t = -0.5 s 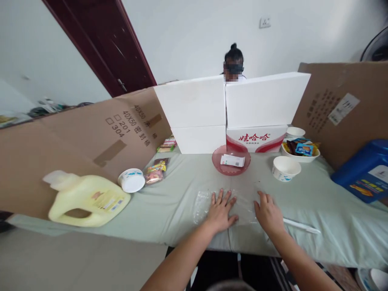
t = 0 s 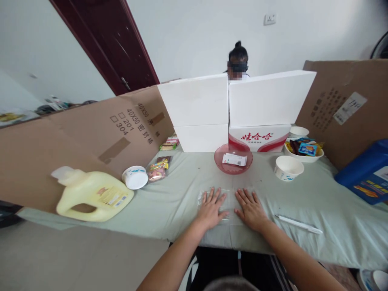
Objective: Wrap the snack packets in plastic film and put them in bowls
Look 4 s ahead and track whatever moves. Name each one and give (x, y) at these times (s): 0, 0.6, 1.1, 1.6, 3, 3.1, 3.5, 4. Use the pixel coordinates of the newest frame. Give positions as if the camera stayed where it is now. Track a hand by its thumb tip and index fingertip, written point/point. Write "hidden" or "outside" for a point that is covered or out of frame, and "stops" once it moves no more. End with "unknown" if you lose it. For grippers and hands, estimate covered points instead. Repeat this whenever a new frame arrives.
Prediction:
clear plastic film: (230, 207) (227, 209) (230, 203) (229, 202) (225, 211) (225, 215) stops
left hand: (228, 213)/(226, 194) (205, 224)/(213, 223) (204, 200)/(207, 200) (206, 195)/(204, 196) (243, 230)/(246, 222) (242, 239)/(249, 238) (229, 219)/(232, 223) (223, 212)/(223, 211)
right hand: (237, 209)/(236, 194) (241, 226)/(237, 208) (256, 208)/(253, 209) (254, 198)/(254, 201) (249, 218)/(251, 223) (253, 213)/(251, 221) (245, 229)/(232, 228) (248, 230)/(234, 228)

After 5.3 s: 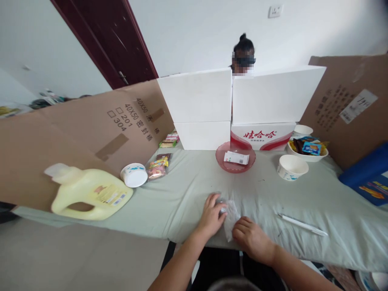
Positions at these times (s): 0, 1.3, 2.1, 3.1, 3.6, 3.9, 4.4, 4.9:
clear plastic film: (230, 218) (230, 208) (227, 206) hidden hidden hidden hidden hidden
clear plastic film: hidden hidden hidden (159, 163) (167, 163) (183, 180) (221, 187) (242, 211)
yellow snack packets: (159, 162) (159, 162) (159, 162) (159, 162) (167, 163) (183, 180) (219, 187) (240, 212)
white pen-shaped craft knife: (303, 226) (303, 226) (303, 226) (303, 226) (303, 226) (303, 226) (295, 221) (261, 223)
left hand: (224, 213)/(227, 207) (225, 216)/(228, 212) (216, 219)/(220, 211) (179, 172)/(174, 164) (177, 166)/(171, 159) (189, 188)/(189, 175) (208, 181)/(209, 178) (229, 214)/(239, 208)
right hand: (234, 237)/(235, 242) (233, 200)/(231, 191) (232, 209)/(228, 209) unknown

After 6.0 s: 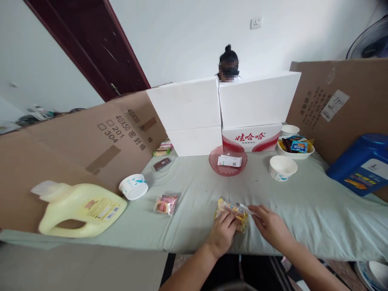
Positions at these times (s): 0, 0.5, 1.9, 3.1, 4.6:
clear plastic film: (233, 215) (233, 214) (231, 221) (224, 223) (233, 222)
yellow snack packets: (233, 215) (232, 214) (231, 214) (228, 161) (227, 163)
white pen-shaped craft knife: (252, 213) (272, 224) (301, 227) stops
left hand: (238, 224)/(243, 220) (229, 221)/(224, 210) (213, 195)/(218, 192) (238, 176)/(239, 170) (209, 204)/(208, 203)
right hand: (254, 214)/(248, 209) (278, 225)/(269, 223) (244, 240)/(240, 245) (244, 237)/(243, 207) (260, 219)/(261, 221)

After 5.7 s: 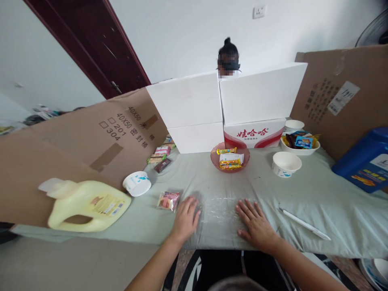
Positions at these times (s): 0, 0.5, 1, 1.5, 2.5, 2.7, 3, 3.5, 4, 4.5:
clear plastic film: (222, 220) (230, 221) (231, 212) (230, 210) (228, 212) (236, 214) (234, 212) (234, 210) (240, 215) (237, 215)
left hand: (199, 213)/(200, 203) (198, 235)/(205, 237) (202, 207)/(206, 206) (204, 202)/(205, 200) (261, 239)/(256, 222) (245, 229)/(251, 230) (227, 206)/(227, 200) (229, 201)/(230, 198) (241, 217)/(242, 205) (234, 214)/(242, 202)
right hand: (239, 232)/(235, 208) (262, 244)/(256, 244) (257, 207)/(256, 210) (255, 202)/(256, 202) (256, 208)/(254, 210) (258, 206)/(245, 207) (239, 219)/(236, 206) (239, 212)/(238, 202) (251, 223)/(242, 211) (242, 223)/(241, 225)

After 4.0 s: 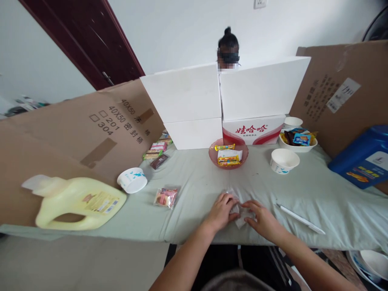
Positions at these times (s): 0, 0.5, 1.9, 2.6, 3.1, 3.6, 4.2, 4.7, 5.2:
clear plastic film: (238, 212) (235, 211) (229, 199) hidden hidden hidden hidden hidden hidden
clear plastic film: (166, 197) (166, 197) (166, 197) (166, 197) (166, 197) (187, 189) (238, 216) (238, 219) (227, 214)
pink and red snack packets: (166, 197) (166, 197) (166, 197) (166, 197) (166, 197) (187, 189) (240, 217) (239, 221) (239, 215)
white pen-shaped craft knife: (301, 219) (301, 219) (301, 219) (301, 219) (301, 219) (293, 213) (286, 208) (244, 213) (284, 213)
left hand: (239, 214)/(240, 202) (232, 211)/(240, 199) (223, 201)/(220, 194) (225, 204)/(225, 199) (186, 197)/(192, 188) (183, 201)/(187, 187) (236, 227)/(243, 220) (238, 228)/(241, 218) (202, 211)/(201, 211)
right hand: (249, 219)/(241, 208) (240, 219)/(239, 221) (235, 191)/(234, 189) (273, 153)/(276, 152) (283, 154)/(284, 159) unknown

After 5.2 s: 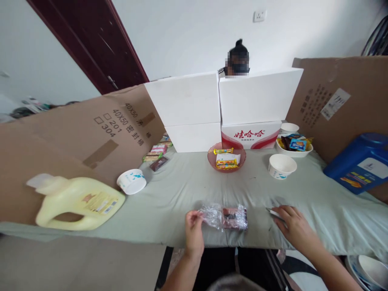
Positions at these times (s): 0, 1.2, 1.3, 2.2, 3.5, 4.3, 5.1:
clear plastic film: (223, 217) (228, 222) (228, 222) (222, 223) (229, 222) (225, 207) (227, 207)
pink and red snack packets: (235, 217) (235, 217) (237, 218) (214, 196) (228, 158) stops
white pen-shaped craft knife: (279, 216) (290, 220) stops
left hand: (199, 213)/(197, 213) (233, 250)/(235, 248) (230, 239)/(236, 236) (213, 197)/(212, 191) (201, 241)/(207, 244) (201, 195)/(201, 191) (232, 218)/(236, 201)
right hand: (275, 216)/(271, 209) (249, 238)/(239, 240) (246, 244)/(242, 249) (247, 242)/(242, 202) (261, 252)/(253, 245) (250, 203)/(250, 204) (249, 200)/(249, 198)

